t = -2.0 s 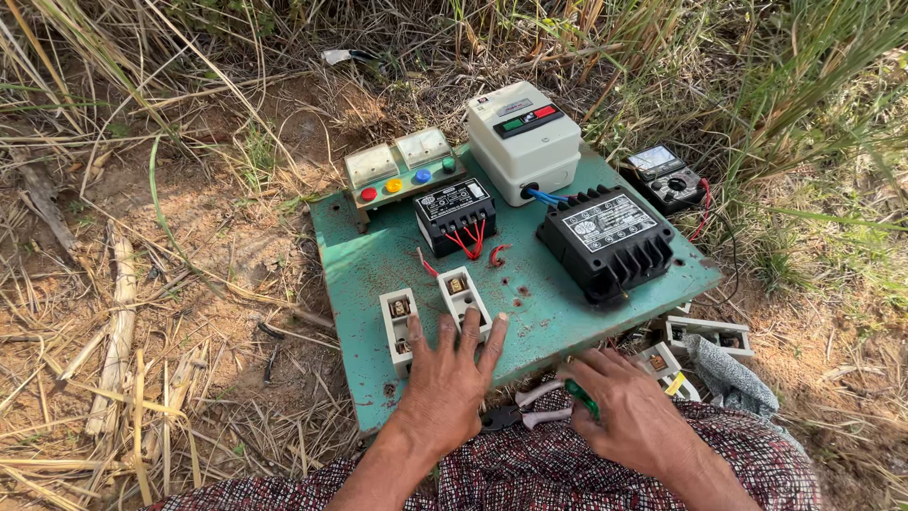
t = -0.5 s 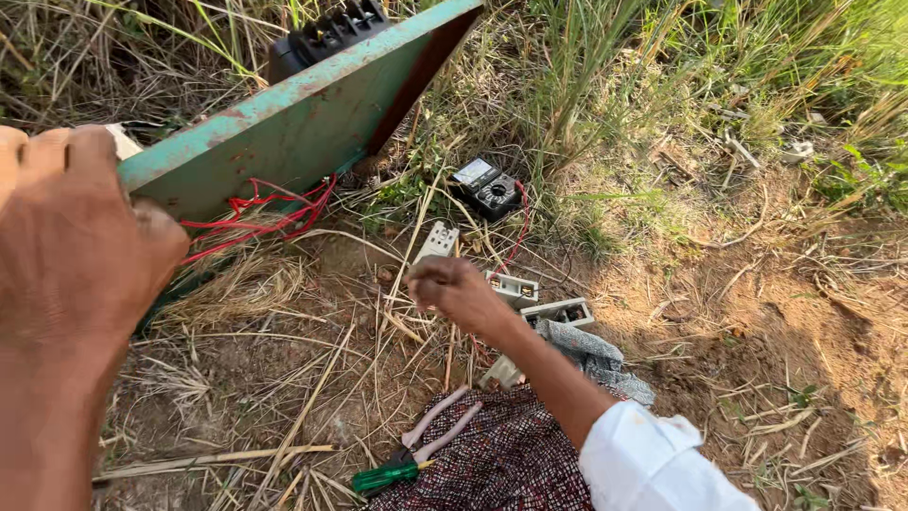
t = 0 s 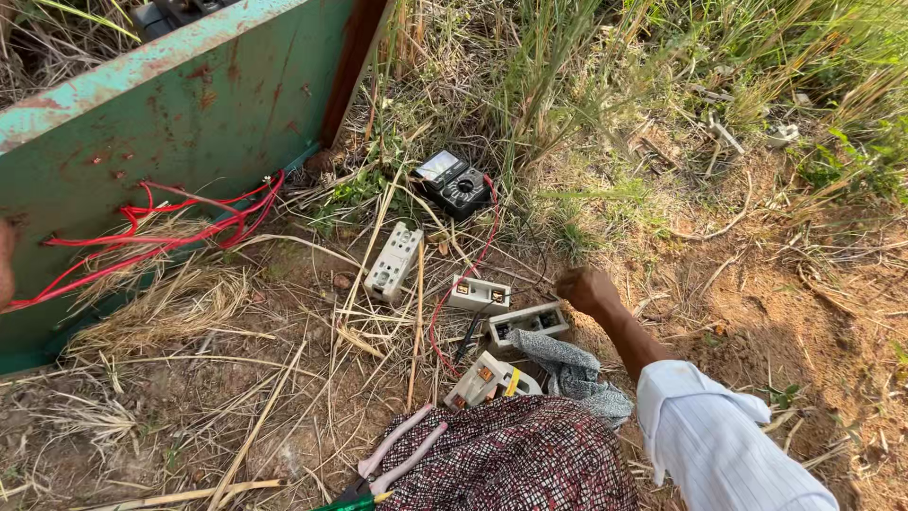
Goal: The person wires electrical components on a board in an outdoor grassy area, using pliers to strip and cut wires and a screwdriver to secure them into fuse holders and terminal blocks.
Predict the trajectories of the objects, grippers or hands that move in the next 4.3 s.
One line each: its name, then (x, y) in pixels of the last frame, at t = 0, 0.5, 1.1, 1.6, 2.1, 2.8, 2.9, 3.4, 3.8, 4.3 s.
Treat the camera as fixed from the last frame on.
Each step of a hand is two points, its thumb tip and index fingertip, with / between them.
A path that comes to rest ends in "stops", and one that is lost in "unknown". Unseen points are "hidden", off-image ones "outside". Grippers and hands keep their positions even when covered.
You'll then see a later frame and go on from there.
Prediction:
green metal electrical panel board: (157, 171) (140, 174) (141, 194) (150, 191) (136, 202) (140, 199) (144, 198) stops
right hand: (558, 280)/(560, 294) (547, 290)/(553, 294) (456, 272)/(451, 267) (88, 281)/(83, 285) (54, 280)/(58, 280) (76, 271)/(48, 281) (75, 279)/(42, 287) (51, 274)/(19, 281) (59, 256)/(26, 287) (52, 271)/(2, 284)

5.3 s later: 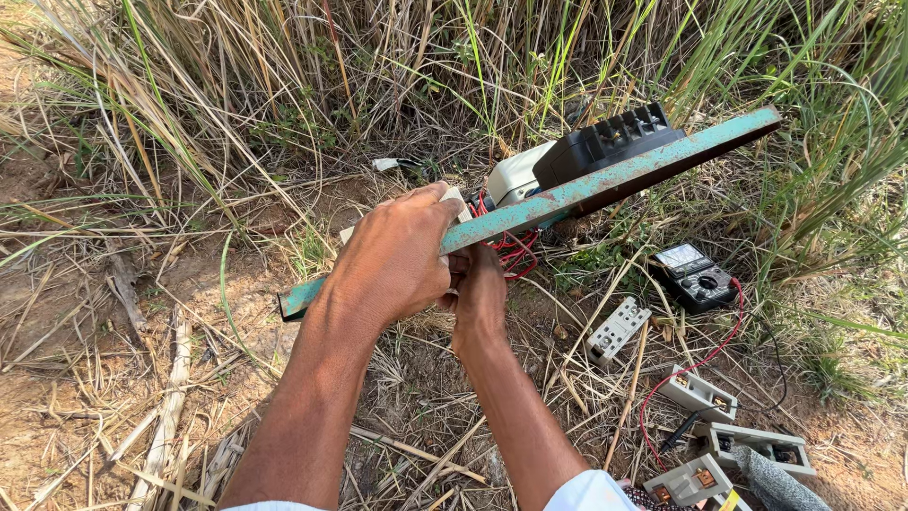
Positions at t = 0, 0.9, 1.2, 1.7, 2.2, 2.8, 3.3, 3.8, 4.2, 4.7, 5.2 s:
green metal electrical panel board: (525, 216) (522, 219) (523, 217) (508, 215) (503, 226) (506, 223) (510, 228) (511, 216) stops
pink-handled pliers: (604, 481) (604, 481) (604, 481) (604, 481) outside outside (592, 482) (498, 389) (470, 328) (466, 330) (487, 352)
left hand: (429, 259)/(448, 218) (424, 262)/(450, 220) (449, 256)/(460, 214) (455, 216)/(446, 213) (449, 209)/(440, 196) (435, 209)/(442, 197) (440, 221)/(437, 208) (407, 240)/(440, 183) (408, 241)/(441, 181) (416, 239)/(444, 190) (410, 236)/(444, 191)
right hand: (477, 244)/(450, 252) (469, 240)/(450, 244) (474, 239)/(452, 233) (533, 478)/(533, 466) outside/(552, 494) (596, 504)/(587, 490) (557, 484)/(537, 396) (475, 386)/(461, 353) (464, 361)/(488, 328) (479, 361)/(490, 307) (472, 378)/(478, 346)

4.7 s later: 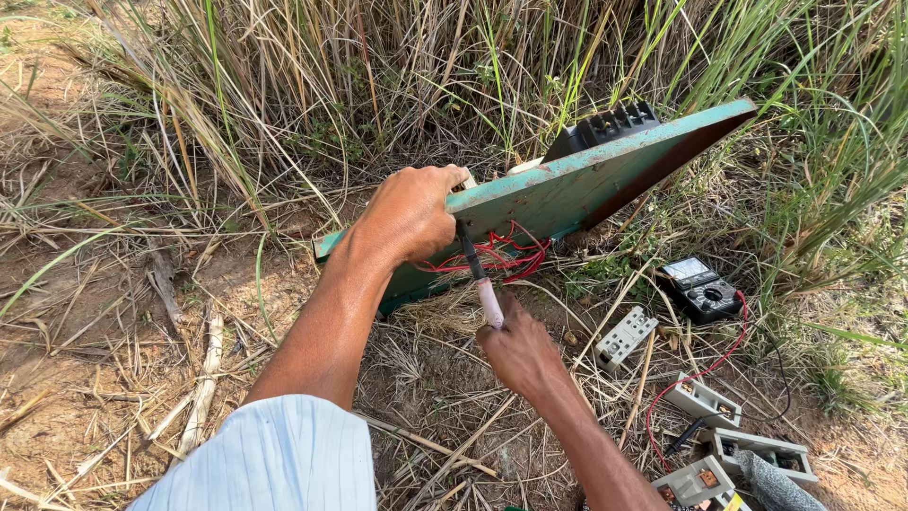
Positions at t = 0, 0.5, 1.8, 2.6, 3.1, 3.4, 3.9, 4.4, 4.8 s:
pink-handled pliers: (482, 281) (498, 302) (485, 279) (487, 274) (481, 280) (486, 274) (486, 269) (483, 283) (485, 283)
left hand: (438, 223)/(464, 182) (433, 221)/(464, 183) (449, 213)/(480, 184) (444, 209)/(473, 178) (444, 211)/(473, 176) (444, 206)/(468, 168) (443, 205)/(470, 171) (446, 207)/(477, 185) (439, 203)/(465, 173)
right hand: (490, 340)/(502, 294) (483, 357)/(489, 332) (505, 320)/(454, 305) (483, 327)/(493, 296) (486, 328)/(484, 309) (484, 325)/(502, 286) (484, 312)/(487, 313) (504, 325)/(470, 321) (487, 334)/(485, 310)

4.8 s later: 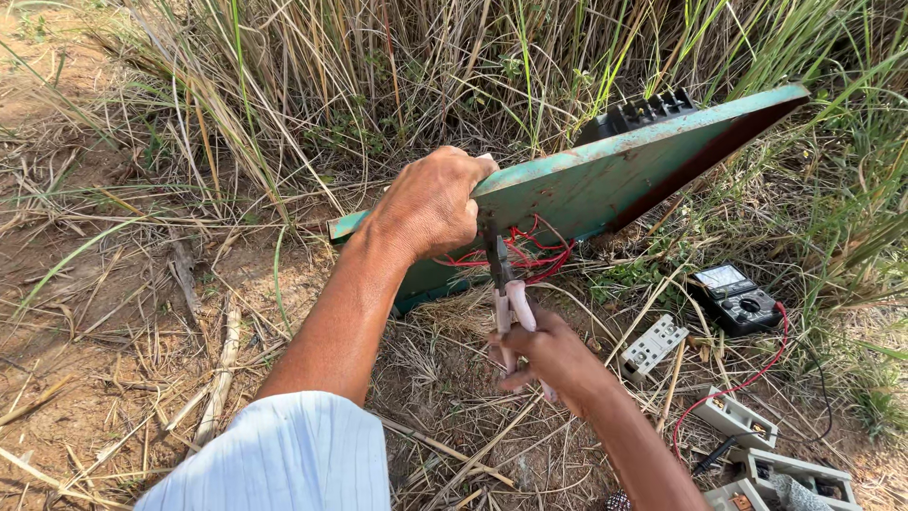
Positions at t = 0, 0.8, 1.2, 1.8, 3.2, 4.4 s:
left hand: (462, 204)/(489, 172) (465, 208)/(487, 187) (462, 210)/(488, 189) (458, 209)/(487, 185) (469, 215)/(493, 193) (465, 212)/(492, 178)
right hand: (506, 341)/(504, 316) (489, 323)/(499, 342) (511, 328)/(470, 324) (498, 337)/(494, 327) (513, 331)/(507, 318) (487, 334)/(492, 322)

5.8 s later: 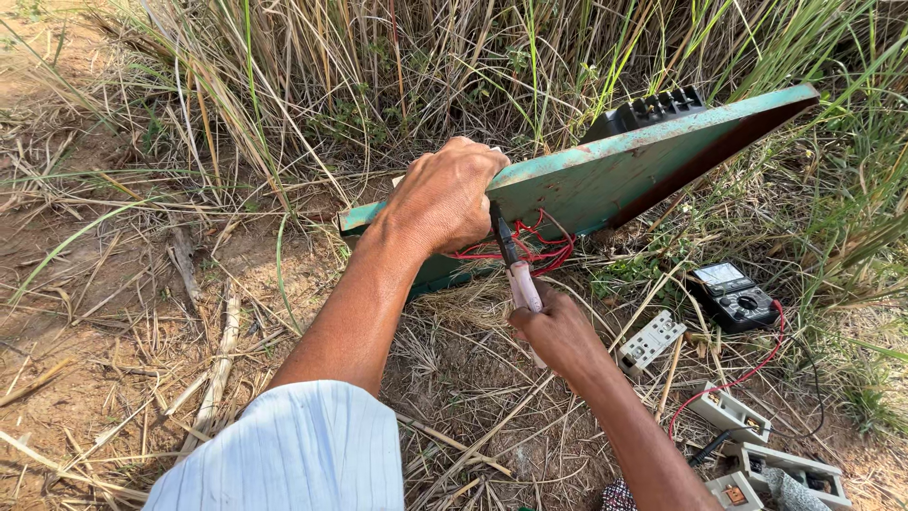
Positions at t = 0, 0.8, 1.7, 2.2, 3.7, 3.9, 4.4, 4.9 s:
right hand: (512, 321)/(525, 293) (502, 315)/(516, 305) (508, 314)/(526, 306) (510, 322)/(517, 328) (536, 319)/(551, 279) (516, 312)/(497, 304) (525, 321)/(542, 280) (519, 314)/(534, 297)

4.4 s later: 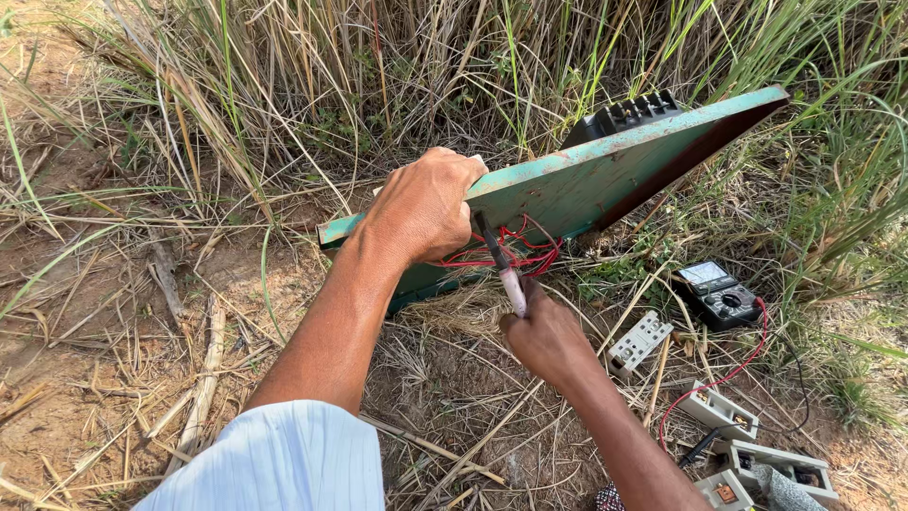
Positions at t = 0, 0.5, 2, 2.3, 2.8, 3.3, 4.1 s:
pink-handled pliers: (506, 271) (504, 272) (510, 274) (513, 273) (500, 277) (512, 286) (500, 297)
left hand: (454, 206)/(478, 178) (450, 212)/(473, 182) (458, 213)/(477, 194) (460, 212)/(481, 186) (454, 209)/(476, 184) (459, 209)/(483, 187) (479, 218)/(484, 184)
right hand: (510, 324)/(526, 283) (504, 317)/(519, 300) (503, 312)/(527, 276) (509, 315)/(546, 281) (497, 323)/(473, 295) (502, 333)/(512, 326) (506, 342)/(488, 317)

